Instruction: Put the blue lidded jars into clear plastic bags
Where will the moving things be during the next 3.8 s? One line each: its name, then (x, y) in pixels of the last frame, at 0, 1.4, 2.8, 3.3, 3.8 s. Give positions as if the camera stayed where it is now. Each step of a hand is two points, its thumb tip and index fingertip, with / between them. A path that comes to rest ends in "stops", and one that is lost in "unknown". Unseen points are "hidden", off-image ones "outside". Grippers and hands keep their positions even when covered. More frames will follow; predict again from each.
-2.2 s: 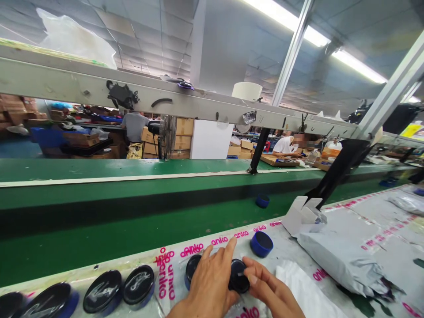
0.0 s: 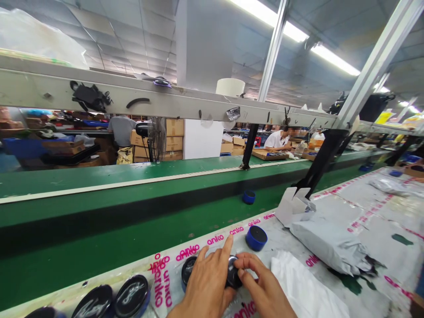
blue jar with black lid: (234, 272) (231, 269) (228, 264) stops
left hand: (225, 295)/(230, 237) (237, 303)/(223, 296) unknown
right hand: (241, 268)/(234, 271) (252, 278)/(234, 254) (233, 266)/(229, 245) unknown

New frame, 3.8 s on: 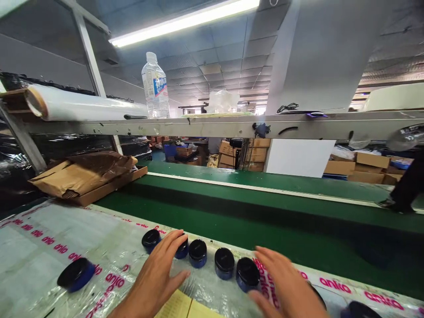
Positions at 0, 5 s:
right hand: (257, 288)/(253, 256) outside/(261, 310)

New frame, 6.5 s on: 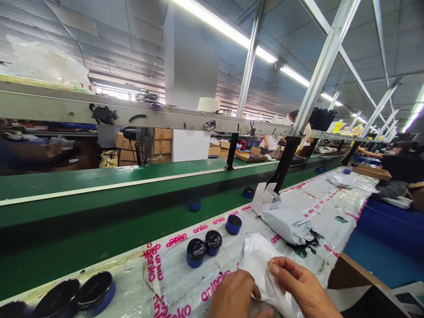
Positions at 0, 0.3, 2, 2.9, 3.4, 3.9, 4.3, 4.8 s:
blue jar with black lid: (95, 293) (95, 293) (95, 293) (95, 293) (104, 314) (114, 311) (103, 298) outside
clear plastic bag: (264, 277) (253, 286) outside (108, 270) (113, 291) (118, 299) (106, 293) outside
left hand: outside/(262, 301) (251, 260)/(243, 264) outside (81, 307)/(93, 299) outside outside (79, 306)/(88, 310) (74, 308)/outside
right hand: (269, 260)/(268, 267) (251, 263)/(252, 272) (114, 292)/(108, 291) (121, 269)/(121, 273) (138, 294)/(130, 299) (143, 299)/(136, 314) (140, 267)/(135, 278) (125, 297)/(120, 287)

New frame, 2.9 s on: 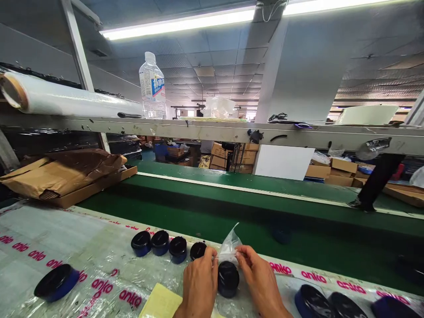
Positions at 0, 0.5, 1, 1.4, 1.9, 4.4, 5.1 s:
blue jar with black lid: (228, 278) (228, 280) (229, 283) (231, 268) (230, 283) (95, 233) (95, 233)
clear plastic bag: (229, 247) (230, 266) (229, 275) (231, 265) (228, 284) (95, 229) (95, 229)
clear plastic bag: hidden hidden hidden hidden hidden (182, 265) (190, 262)
left hand: (211, 260)/(215, 260) (206, 282)/(215, 283) (205, 295)/(213, 294) (213, 260)/(216, 266) (214, 259)/(215, 279) (187, 245)/(182, 223) (176, 238)/(172, 242)
right hand: (236, 253)/(232, 255) (248, 286)/(240, 284) (247, 294)/(239, 301) (250, 264)/(246, 269) (244, 281)/(238, 268) unknown

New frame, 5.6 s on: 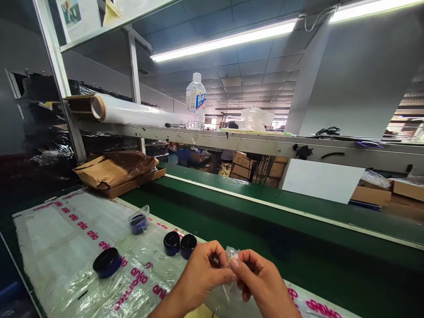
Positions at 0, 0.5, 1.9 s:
clear plastic bag: (231, 272) (231, 239) (229, 262)
left hand: (244, 276)/(224, 267) (213, 243)/(222, 244) (221, 274)/(221, 276)
right hand: (231, 253)/(232, 268) (247, 244)/(240, 238) (244, 289)/(235, 286)

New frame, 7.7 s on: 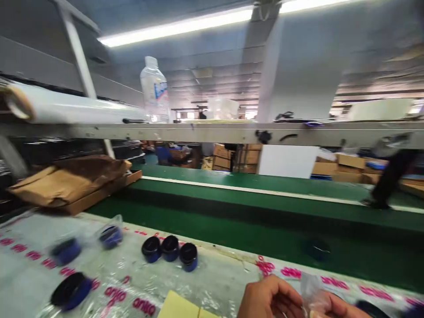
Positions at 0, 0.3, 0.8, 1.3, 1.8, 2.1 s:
blue jar with black lid: (189, 256) (189, 256) (189, 256) (187, 264) (190, 265) (191, 267)
clear plastic bag: (313, 294) (229, 268) (184, 234) (186, 250) (190, 257) (190, 258)
left hand: outside/(297, 300) (221, 271)/(221, 272) (171, 239)/(177, 240) (168, 265)/(177, 264) (168, 276)/(176, 282) (172, 283)/(178, 280)

